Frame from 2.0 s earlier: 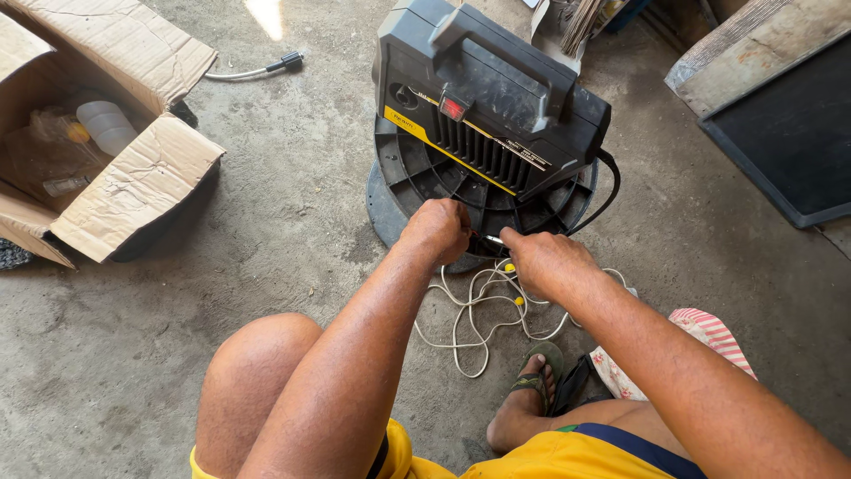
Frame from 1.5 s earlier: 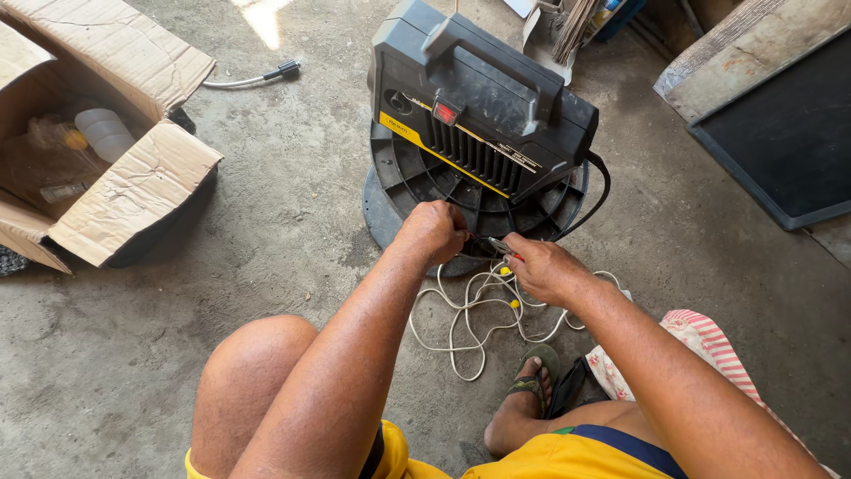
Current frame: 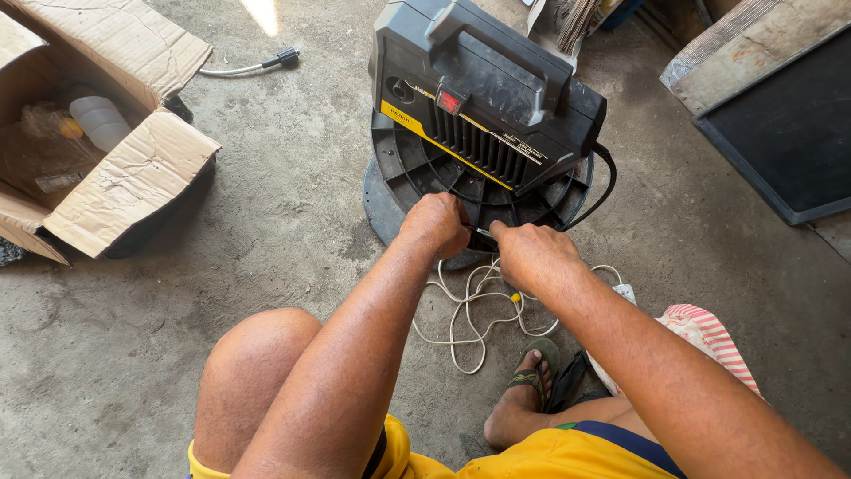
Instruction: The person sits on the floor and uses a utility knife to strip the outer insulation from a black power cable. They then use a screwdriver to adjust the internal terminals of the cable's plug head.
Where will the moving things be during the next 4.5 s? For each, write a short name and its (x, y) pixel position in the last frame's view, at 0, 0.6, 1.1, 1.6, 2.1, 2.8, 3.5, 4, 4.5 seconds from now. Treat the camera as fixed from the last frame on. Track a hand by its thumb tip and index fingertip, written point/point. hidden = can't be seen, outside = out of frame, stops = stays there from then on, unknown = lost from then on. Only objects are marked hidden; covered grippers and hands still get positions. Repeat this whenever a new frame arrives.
orange utility knife: (491, 236) (517, 247) (550, 194) (563, 190) (563, 190) (563, 190) (563, 190) (563, 190) (546, 206)
black power cable with plug: (479, 238) (482, 239) (486, 237) (539, 233) (543, 240) (544, 232) (543, 229) (543, 230) (492, 227)
left hand: (465, 234)/(465, 226) (465, 233)/(466, 229) (481, 232)/(474, 228) (525, 238)/(530, 244) (535, 244)/(538, 252) (532, 252)/(531, 257) (530, 235)/(529, 252) (532, 231)/(523, 239) (474, 237)/(472, 229)
right hand: (515, 255)/(506, 240) (519, 257)/(524, 255) (544, 215)/(570, 187) (557, 218)/(540, 228) (556, 224)/(543, 245) (539, 250)/(544, 206) (539, 248)/(545, 204) (539, 253)/(551, 202) (555, 211)/(561, 197)

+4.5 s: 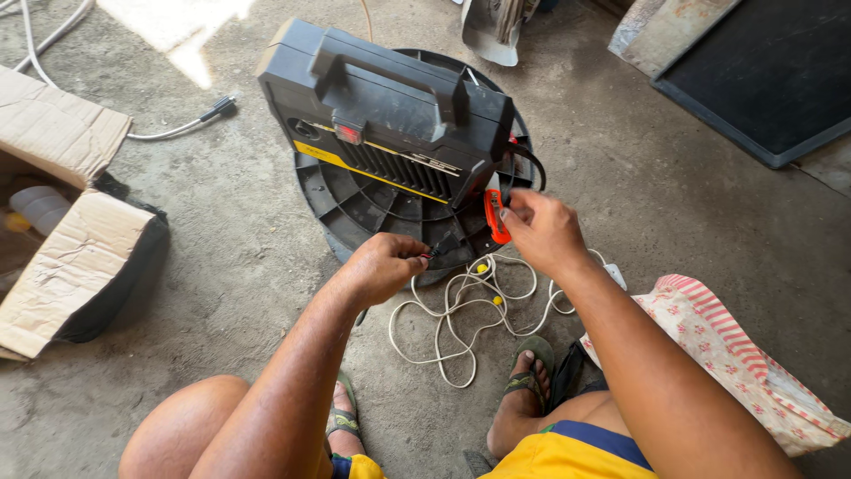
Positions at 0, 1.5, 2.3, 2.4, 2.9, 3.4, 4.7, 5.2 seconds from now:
orange utility knife: (495, 213) (449, 260) (432, 257) (434, 258) (441, 256) (507, 236) (484, 216) (484, 216)
black power cable with plug: (443, 247) (430, 260) (428, 262) (430, 262) (429, 261) (433, 256) (488, 257) (505, 253)
left hand: (425, 262)/(425, 252) (403, 261)/(417, 251) (407, 260)/(419, 250) (409, 258)/(418, 251) (408, 259)/(419, 251) (411, 259)/(419, 251) (470, 246)/(479, 268) (487, 256)/(484, 267)
right hand: (506, 215)/(511, 198) (457, 265)/(444, 253) (461, 258)/(448, 252) (466, 259)/(450, 251) (476, 265)/(456, 251) (506, 251)/(504, 234) (504, 232)/(498, 263) (519, 226)/(508, 259)

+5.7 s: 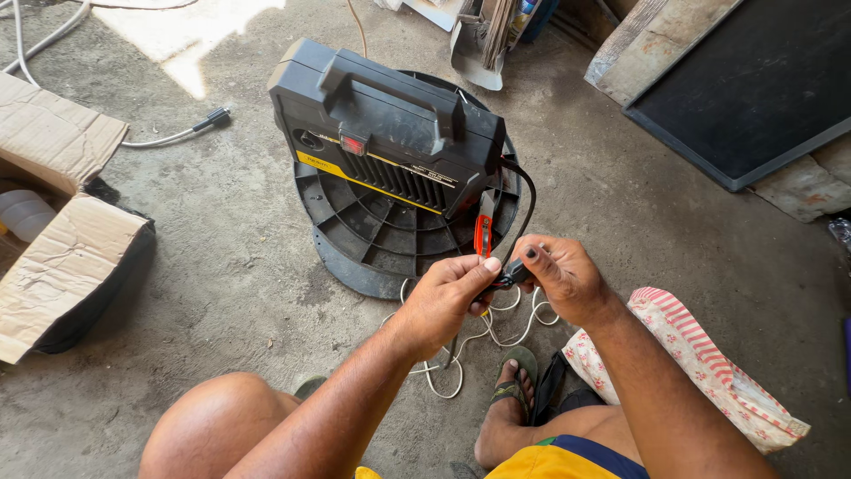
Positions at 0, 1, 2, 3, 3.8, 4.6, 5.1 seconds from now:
black power cable with plug: (513, 273) (504, 248) (495, 251) (501, 252) (510, 258) (504, 249) (507, 244)
left hand: (494, 261)/(502, 289) (492, 266)/(481, 272) (483, 245)/(484, 266) (479, 278)/(473, 267) (494, 279)/(478, 275) (480, 269)/(478, 266) (494, 280)/(494, 282)
right hand: (531, 251)/(517, 276) (499, 266)/(489, 235) (498, 272)/(483, 235) (501, 241)/(506, 246) (504, 255)/(505, 251) (497, 247)/(499, 242) (503, 235)/(499, 235)

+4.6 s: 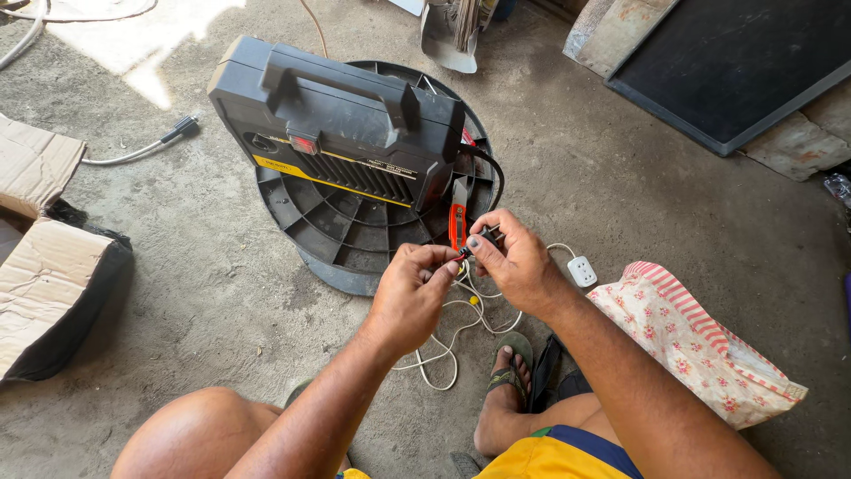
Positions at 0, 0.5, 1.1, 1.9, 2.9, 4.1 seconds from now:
orange utility knife: (457, 217) (457, 217) (457, 217) (457, 217) (470, 214) (423, 257)
black power cable with plug: (479, 242) (479, 237) (483, 250) (486, 254) (384, 253) (399, 254)
left hand: (454, 266)/(454, 261) (467, 277)/(468, 278) (453, 252)/(451, 267) (477, 269)/(456, 267) (395, 254)/(394, 248) (380, 252)/(386, 244)
right hand: (471, 241)/(474, 235) (475, 228)/(472, 228) (499, 235)/(482, 239) (511, 220)/(481, 247) (456, 222)/(482, 187) (428, 264)/(425, 251)

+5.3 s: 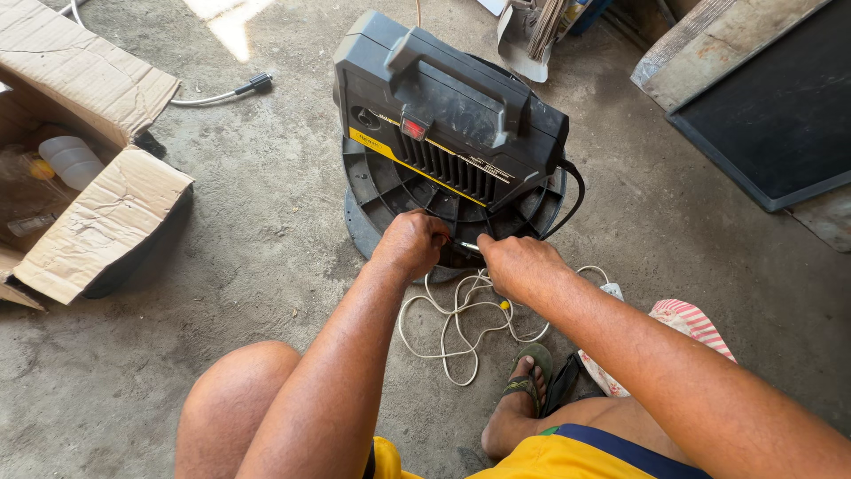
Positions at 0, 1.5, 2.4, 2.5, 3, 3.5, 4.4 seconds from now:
orange utility knife: (475, 249) (510, 255) (483, 244) (485, 241) (480, 248) (480, 248) (493, 249)
right hand: (504, 265)/(498, 252) (510, 264)/(516, 260) (496, 256)/(502, 248) (496, 251)/(498, 245) (493, 259)/(499, 251) (494, 259)/(496, 250) (497, 261)/(505, 252)

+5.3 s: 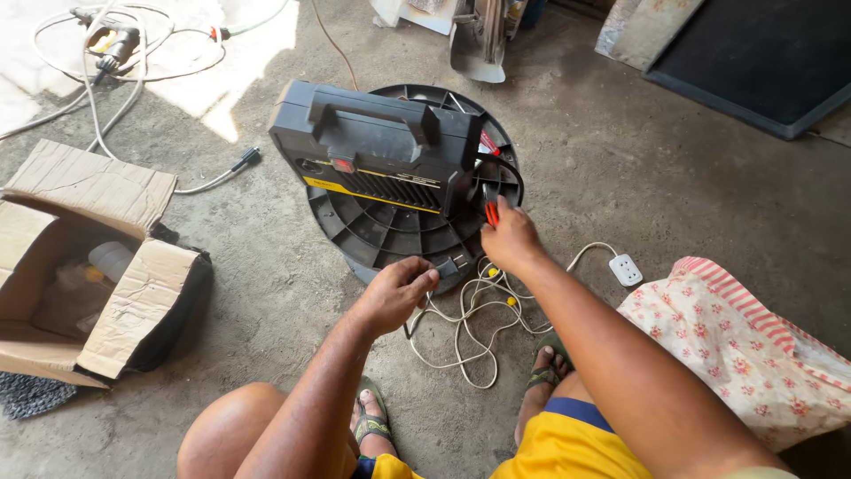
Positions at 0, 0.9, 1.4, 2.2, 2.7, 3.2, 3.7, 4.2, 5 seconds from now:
orange utility knife: (491, 208) (462, 220) (471, 226) (471, 202) (471, 202) (471, 202) (471, 202) (471, 202) (483, 215)
black power cable with plug: (445, 267) (470, 254) (419, 253) (443, 246) (449, 243) (451, 240) (447, 250) (455, 240) (413, 256)
left hand: (439, 271)/(438, 279) (450, 248)/(457, 272) (406, 252)/(406, 244) (438, 253)/(445, 238) (442, 248)/(450, 243) (447, 246)/(444, 236) (445, 253)/(448, 253) (439, 248)/(451, 251) (403, 253)/(402, 250)
right hand: (485, 224)/(501, 195) (488, 225)/(478, 256) (471, 227)/(488, 222) (462, 244)/(453, 239) (462, 240)/(459, 238) (458, 250)/(454, 230) (459, 256)/(446, 241) (468, 234)/(457, 232) (485, 229)/(499, 210)

